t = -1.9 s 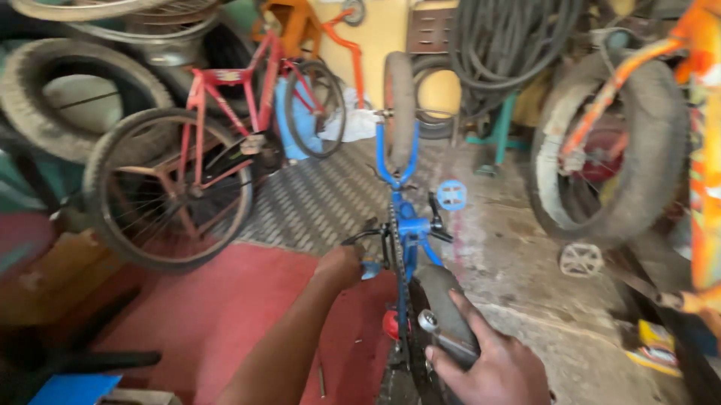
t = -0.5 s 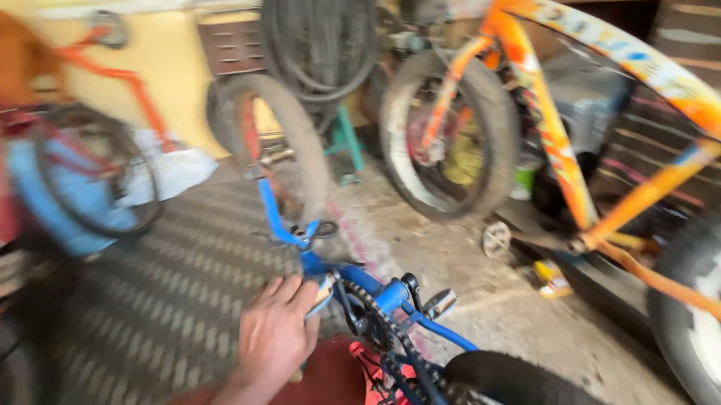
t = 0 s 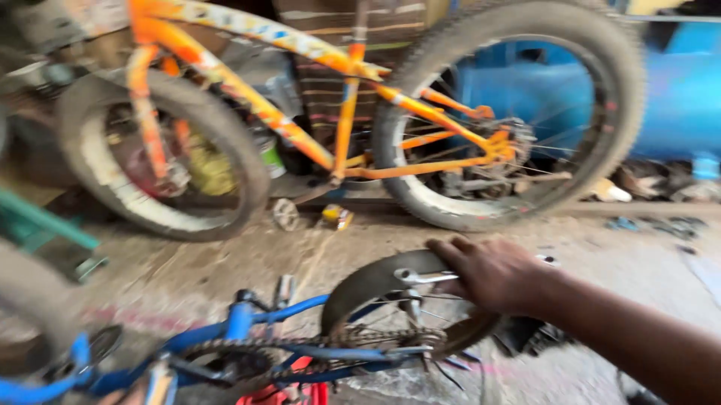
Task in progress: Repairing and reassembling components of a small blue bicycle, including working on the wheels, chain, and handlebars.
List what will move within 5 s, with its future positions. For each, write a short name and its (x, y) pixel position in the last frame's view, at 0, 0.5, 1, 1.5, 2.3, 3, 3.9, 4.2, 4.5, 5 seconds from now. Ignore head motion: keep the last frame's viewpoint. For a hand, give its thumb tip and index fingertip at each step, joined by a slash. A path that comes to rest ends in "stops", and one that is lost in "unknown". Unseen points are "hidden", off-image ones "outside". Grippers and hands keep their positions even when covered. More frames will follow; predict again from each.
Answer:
small blue bicycle: (231, 354) (239, 366) (208, 390) (202, 393) (209, 379) (211, 373) stops
long silver ring wrench: (475, 270) (479, 286) (462, 296) (466, 301) (532, 354) outside outside outside (497, 385) (505, 367)
right hand: (438, 286)/(429, 234) (431, 295)/(438, 246) (432, 314)/(436, 275) (417, 301)/(424, 266) (500, 347)/(507, 331) outside (406, 404)/outside (435, 391)/(420, 403) (477, 381)/(476, 385) (470, 383)/(463, 369)

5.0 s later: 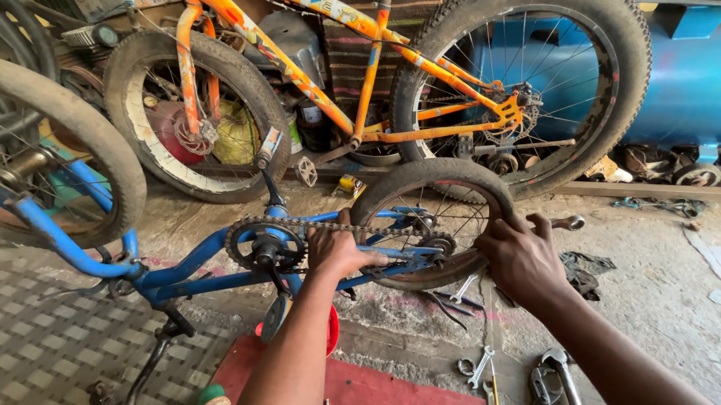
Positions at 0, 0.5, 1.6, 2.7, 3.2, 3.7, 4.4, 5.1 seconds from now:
long silver ring wrench: (513, 239) (427, 301) (452, 305) (482, 293) (404, 297) (440, 300) (513, 227) (459, 307)
right hand: (484, 253)/(478, 245) (430, 292)/(418, 288) (446, 288)/(440, 295) (457, 279)/(456, 277) (434, 276)/(422, 272) (440, 276)/(433, 279) (470, 258)/(450, 254) (449, 281)/(439, 270)

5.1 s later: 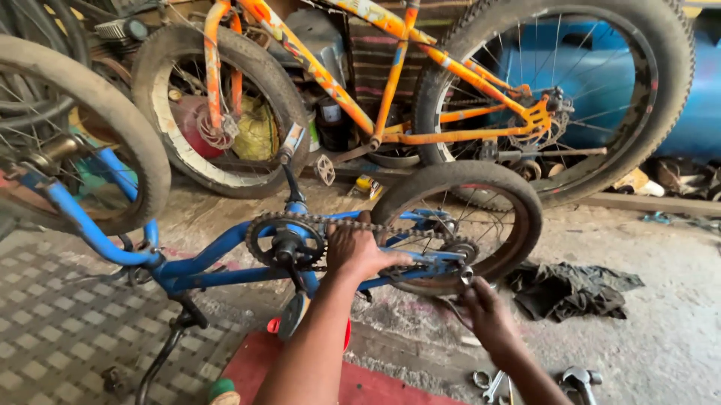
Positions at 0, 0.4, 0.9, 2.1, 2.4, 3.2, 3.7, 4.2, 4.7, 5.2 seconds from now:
long silver ring wrench: (478, 313) (536, 253) (515, 273) (524, 224) (505, 208) (487, 186) (466, 187) (546, 185) (541, 188) (538, 197)
left hand: (410, 262)/(363, 214) (411, 260)/(365, 217) (410, 257)/(366, 212) (408, 259)/(361, 216) (385, 282)/(358, 240) (370, 287)/(350, 288) (359, 284)/(340, 280) (347, 305)/(328, 305) (361, 280)/(343, 283) (360, 276)/(349, 281)
right hand: (468, 286)/(458, 274) (487, 264)/(470, 254) (477, 264)/(476, 263) (469, 252)/(484, 251) (475, 239)/(461, 225) (434, 190)/(432, 161) (415, 199)/(418, 167) (492, 187)/(497, 151) (488, 182)/(487, 154) (487, 188)/(488, 156)

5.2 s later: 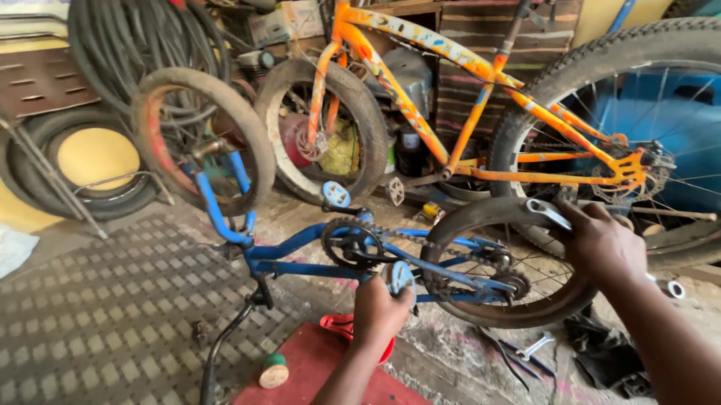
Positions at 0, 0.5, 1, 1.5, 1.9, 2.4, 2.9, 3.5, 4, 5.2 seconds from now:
long silver ring wrench: (605, 247) (613, 241) (604, 232) (628, 264) (607, 242) (610, 252) (607, 250) (620, 285) (601, 251) (601, 235)
left hand: (411, 284)/(401, 287) (384, 309)/(370, 310) (341, 304)/(325, 302) (295, 273)/(285, 275) (308, 234)/(283, 221) (412, 293)/(388, 283) (406, 280)/(391, 276) (353, 218)/(345, 215) (396, 258)/(381, 213) (436, 278)/(418, 270)
right hand: (550, 229)/(557, 199) (572, 248)/(590, 218) (558, 240)/(575, 209) (590, 280)/(600, 257) (563, 246)/(581, 218) (569, 257)/(588, 236) (563, 256)/(588, 235) (565, 258)/(591, 244) (558, 251)/(583, 219) (545, 234)/(565, 209)

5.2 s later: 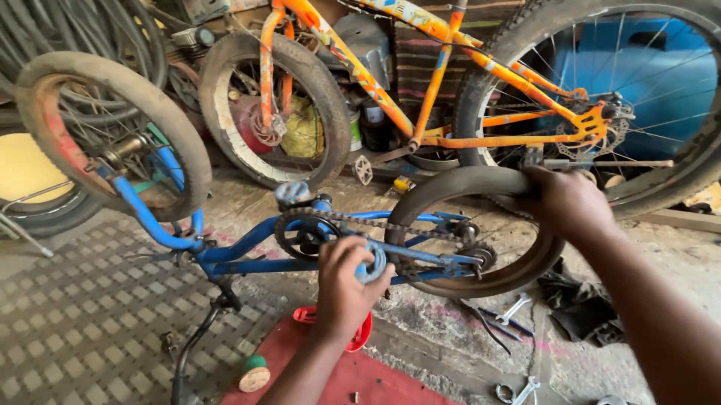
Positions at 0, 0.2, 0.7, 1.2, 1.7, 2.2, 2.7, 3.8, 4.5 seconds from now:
small blue bicycle: (312, 233) (303, 234) (309, 236) (306, 232) (301, 232) (304, 242) (299, 241) (276, 243) (264, 244)
long silver ring wrench: (558, 197) (554, 196) (546, 195) (567, 249) (552, 248) (552, 256) hidden hidden (548, 267)
left hand: (390, 267)/(369, 263) (323, 214)/(309, 218) (402, 282)/(361, 269) (240, 248)/(256, 257) (279, 283)/(332, 299) (305, 243)/(303, 270) (338, 240)/(324, 214) (275, 237)/(239, 186) (276, 311)/(260, 300)
right hand: (502, 203)/(521, 174) (442, 199)/(452, 191) (509, 194)/(519, 170) (505, 196)/(515, 166) (484, 190)/(488, 160) (483, 198)/(488, 166) (481, 200)/(484, 166) (452, 229)/(451, 173) (468, 230)/(467, 182)

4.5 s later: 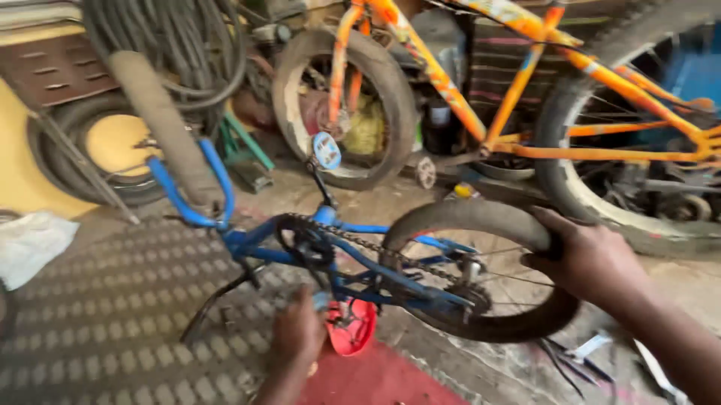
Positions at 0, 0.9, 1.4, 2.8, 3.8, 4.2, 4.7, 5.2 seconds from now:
small blue bicycle: (312, 241) (316, 242) (319, 240) (320, 240) (322, 228) (319, 226) stops
long silver ring wrench: (625, 326) (618, 322) (624, 324) (601, 335) (495, 277) (496, 282) (517, 269) (509, 290)
left hand: (317, 306)/(304, 292) (329, 306)/(314, 294) (329, 236)/(309, 224) (398, 262)/(386, 240) (396, 245)/(388, 222) (394, 239)/(384, 225) (390, 236)/(383, 223) (393, 243)/(384, 224)
right hand: (525, 262)/(534, 209) (523, 266)/(536, 215) (523, 265)/(544, 214) (551, 292)/(562, 263) (477, 262)/(472, 257) (479, 254)/(486, 275) (500, 255)/(501, 267) (508, 274)/(505, 283)

